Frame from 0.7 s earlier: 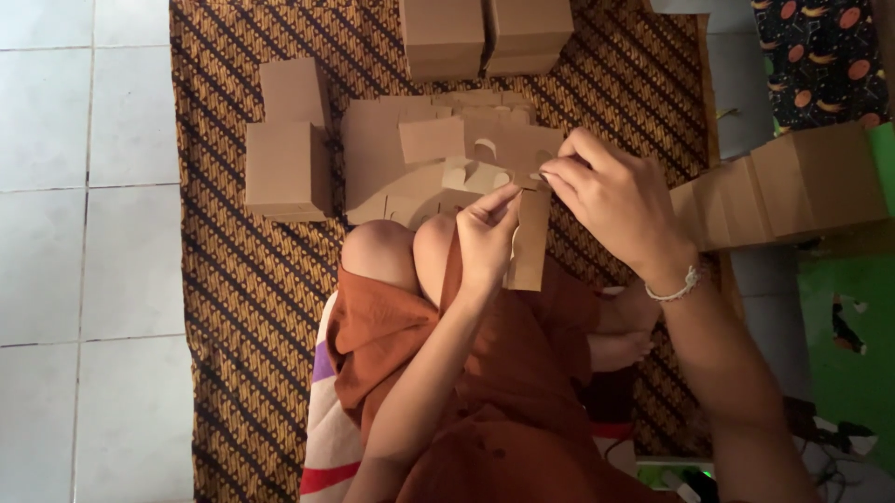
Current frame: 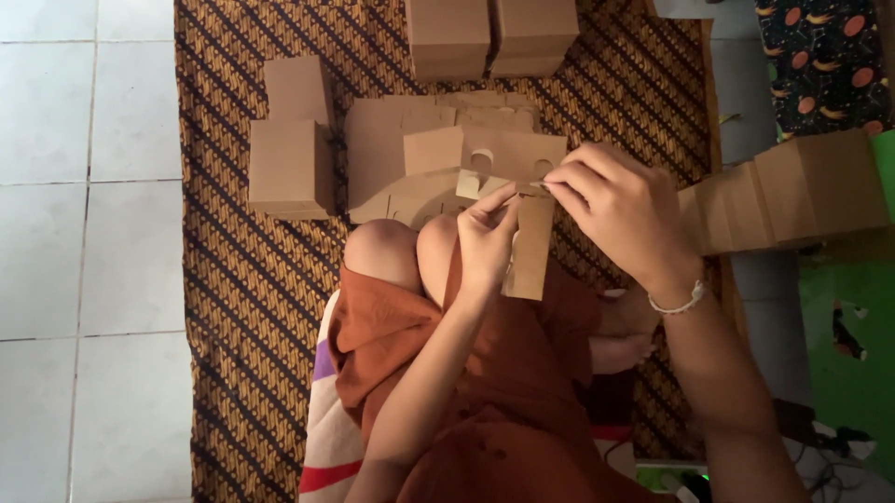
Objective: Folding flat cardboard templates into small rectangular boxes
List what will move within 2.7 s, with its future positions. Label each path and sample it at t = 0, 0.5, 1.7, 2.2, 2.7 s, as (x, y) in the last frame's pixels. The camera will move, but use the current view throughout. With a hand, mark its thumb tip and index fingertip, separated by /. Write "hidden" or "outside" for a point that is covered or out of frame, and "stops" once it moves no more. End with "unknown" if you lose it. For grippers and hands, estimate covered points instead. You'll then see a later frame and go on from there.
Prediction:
brown cardboard box template: (508, 176) (510, 165) (509, 173) (514, 168) (555, 206)
left hand: (522, 203)/(521, 186) (522, 186)/(531, 178) (539, 205)/(536, 214) (558, 210)/(556, 184) (537, 190)/(532, 179)
right hand: (551, 176)/(563, 181) (547, 164)/(559, 179) (536, 194)/(550, 168) (563, 186)/(559, 168) (596, 198)/(591, 196)

